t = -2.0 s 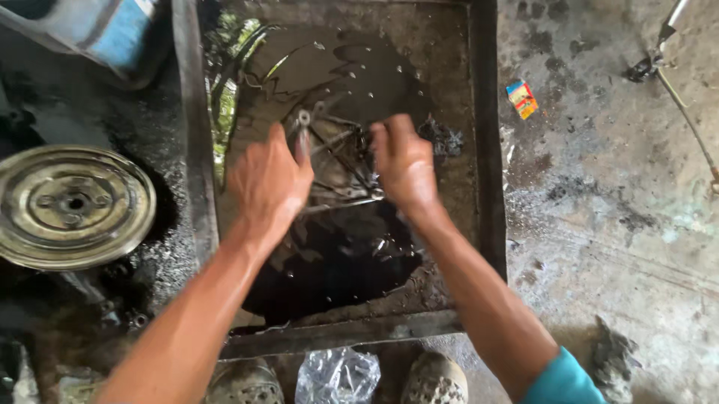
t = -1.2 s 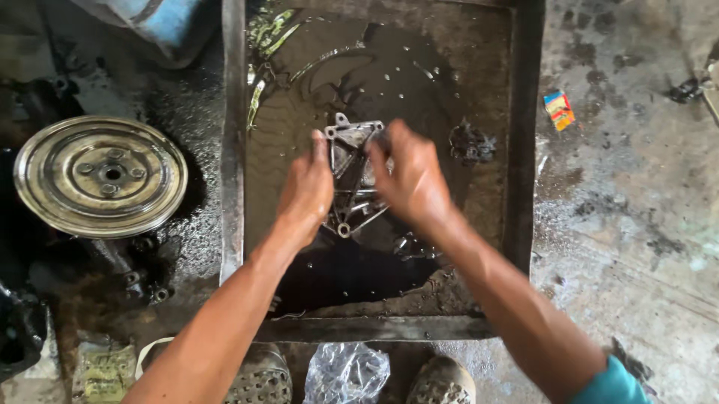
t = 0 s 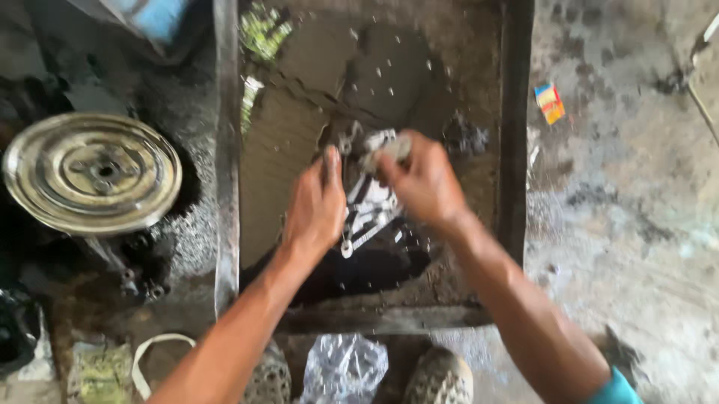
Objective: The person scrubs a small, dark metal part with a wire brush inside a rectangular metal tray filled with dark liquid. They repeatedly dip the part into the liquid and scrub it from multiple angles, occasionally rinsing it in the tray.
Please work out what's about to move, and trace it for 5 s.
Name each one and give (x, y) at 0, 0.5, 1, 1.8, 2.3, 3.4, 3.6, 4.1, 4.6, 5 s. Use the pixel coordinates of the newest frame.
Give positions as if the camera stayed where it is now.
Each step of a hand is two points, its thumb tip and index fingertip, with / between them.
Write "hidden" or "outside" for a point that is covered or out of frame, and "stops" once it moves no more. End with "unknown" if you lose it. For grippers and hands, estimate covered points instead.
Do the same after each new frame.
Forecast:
ribbed metal bracket: (366, 195) (369, 214) (364, 220) (365, 213) (367, 233) (365, 235) (368, 235) (370, 233) (375, 204) (377, 197)
small flat-handled brush: (386, 151) (398, 163) (365, 170) (391, 192) (381, 204) (392, 189) (381, 192) (370, 200) (357, 202) (345, 203)
left hand: (333, 150)/(343, 175) (342, 162)/(364, 172) (341, 161)/(358, 166) (333, 169)/(355, 188) (339, 182)/(359, 215) (338, 176)/(366, 190) (334, 176)/(363, 191) (338, 169)/(368, 184) (340, 178)/(356, 188) (334, 178)/(359, 189)
right hand: (375, 152)/(379, 159) (387, 166)/(385, 170) (356, 187)/(370, 187) (379, 200)/(386, 201) (376, 207)/(376, 207) (382, 190)/(387, 193) (371, 198)/(377, 199) (378, 209)/(373, 198) (365, 228)/(359, 209) (366, 230)/(357, 208)

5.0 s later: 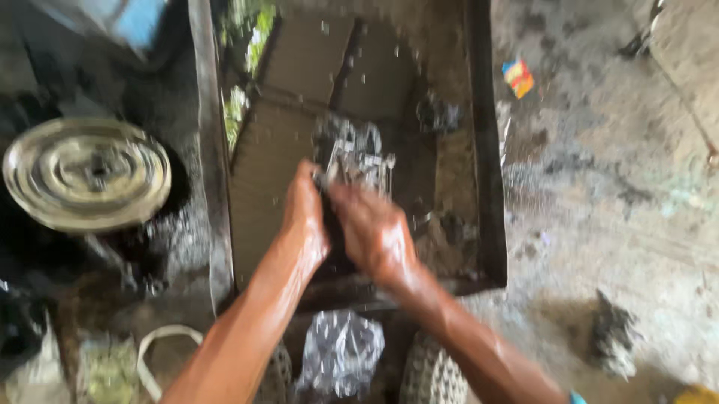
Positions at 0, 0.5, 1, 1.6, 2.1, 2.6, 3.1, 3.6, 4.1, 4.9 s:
ribbed metal bracket: (357, 180) (355, 175) (359, 169) (358, 164) (346, 168) (350, 172) (346, 168) (335, 181) (328, 183) (339, 187)
small flat-handled brush: (322, 182) hidden hidden hidden (415, 137) (379, 138) (374, 135) (377, 152) (353, 131) (356, 134)
left hand: (315, 164)/(339, 172) (316, 153)/(343, 160) (315, 157)/(340, 163) (314, 159)/(338, 164) (327, 138)/(342, 152) (326, 144)/(344, 160) (321, 137)/(346, 147) (329, 123)/(337, 131) (318, 116)/(305, 151) (317, 131)/(327, 122)
right hand: (345, 207)/(333, 185) (337, 205)/(328, 186) (340, 195)/(328, 174) (347, 185)/(343, 164) (402, 139)/(410, 139) (377, 140)/(379, 142) (373, 138)/(374, 136) (366, 161)/(368, 155) (345, 140)/(348, 127) (349, 130)/(348, 136)

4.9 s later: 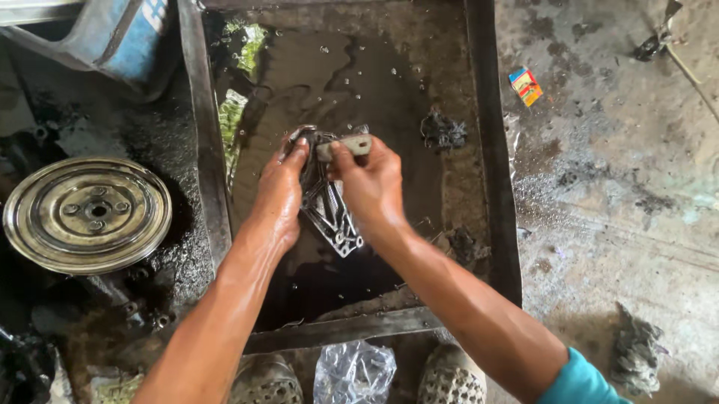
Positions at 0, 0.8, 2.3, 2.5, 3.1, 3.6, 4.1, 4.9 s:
ribbed metal bracket: (330, 202) (322, 181) (328, 222) (329, 218) (329, 229) (320, 203) (324, 213) (313, 189)
small flat-handled brush: (344, 147) (330, 170) (381, 159) (378, 164) (366, 162) (412, 143) (358, 142) (346, 144)
left hand: (303, 145)/(314, 134) (284, 150)/(296, 141) (321, 212)/(324, 207) (333, 219)/(326, 207) (351, 229)/(335, 206) (312, 197)/(304, 174) (303, 174)/(315, 165) (300, 182)/(302, 165)
right hand: (336, 143)/(335, 149) (316, 174)/(323, 178) (378, 166)/(371, 163) (366, 177)/(363, 177) (366, 181)/(379, 181) (404, 149)/(392, 150) (350, 153)/(350, 150) (339, 157)/(347, 163)

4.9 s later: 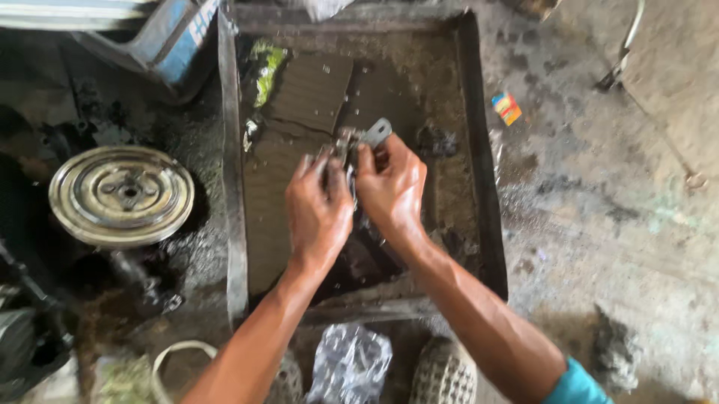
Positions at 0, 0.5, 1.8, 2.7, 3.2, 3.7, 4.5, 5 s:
small flat-handled brush: (371, 137) (398, 154) (357, 133) (352, 141) (348, 133) (358, 136) (356, 134) (344, 149)
left hand: (335, 160)/(335, 149) (324, 120)/(325, 142) (336, 122)/(335, 137) (331, 124)/(334, 126) (328, 124)/(332, 128) (343, 127)/(342, 139) (332, 123)/(336, 138) (323, 117)/(337, 129)
right hand: (365, 147)/(370, 154) (393, 156)/(407, 137) (369, 150)/(353, 137) (359, 147)/(358, 138) (380, 162)/(362, 133) (384, 146)/(365, 134) (380, 153)/(366, 135) (351, 179)/(345, 172)

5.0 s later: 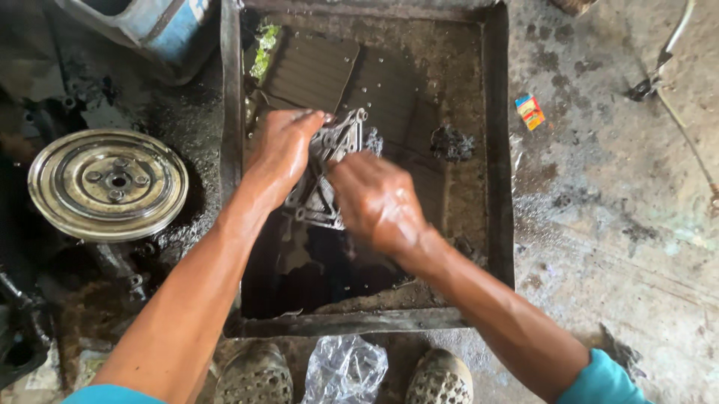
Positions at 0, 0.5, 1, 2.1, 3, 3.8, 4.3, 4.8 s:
ribbed metal bracket: (328, 171) (323, 174) (323, 176) (311, 182) (319, 160) (333, 164) stops
small flat-handled brush: (337, 151) (321, 168) (335, 167) hidden hidden hidden hidden hidden
dark soaked scrubbing rag: (372, 143) (372, 143) (372, 143) (358, 143) (303, 180) (364, 142) (355, 142) (346, 152)
left hand: (317, 115)/(332, 129) (307, 123)/(328, 126) (297, 131)/(319, 132) (274, 137)/(292, 132) (273, 140)/(290, 139) (324, 111)/(311, 139) (326, 117)/(319, 127) (327, 113)/(325, 120)
right hand: (344, 184)/(337, 177) (333, 175)/(332, 170) (332, 161)/(330, 162) (371, 168)/(355, 145) (308, 219)/(304, 194) (374, 169)/(372, 135) (354, 161)/(357, 136) (353, 162)/(366, 129)

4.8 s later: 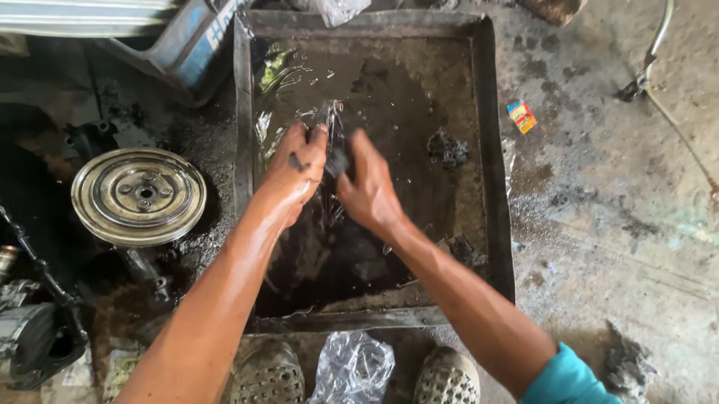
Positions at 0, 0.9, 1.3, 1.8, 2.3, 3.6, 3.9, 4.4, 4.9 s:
ribbed metal bracket: (329, 166) (320, 176) (307, 171) (340, 181) (326, 148) (343, 188) (344, 141) (338, 160) (344, 162)
dark soaked scrubbing rag: (339, 157) (374, 174) (326, 153) (388, 160) (393, 151) (355, 140) (320, 162) (315, 188) (329, 195)
left hand: (321, 122)/(322, 129) (304, 134)/(309, 130) (292, 135)/(284, 131) (321, 132)/(327, 117) (309, 128)/(306, 134) (308, 148)/(322, 145) (308, 139)/(324, 135) (303, 153)/(313, 142) (310, 153)/(321, 142)
right hand: (348, 166)/(358, 135) (385, 185)/(377, 165) (325, 179)/(334, 142) (388, 188)/(381, 160) (392, 163)/(392, 137) (346, 142)/(348, 121) (329, 174)/(326, 158) (323, 206)/(317, 170) (330, 211)/(326, 172)

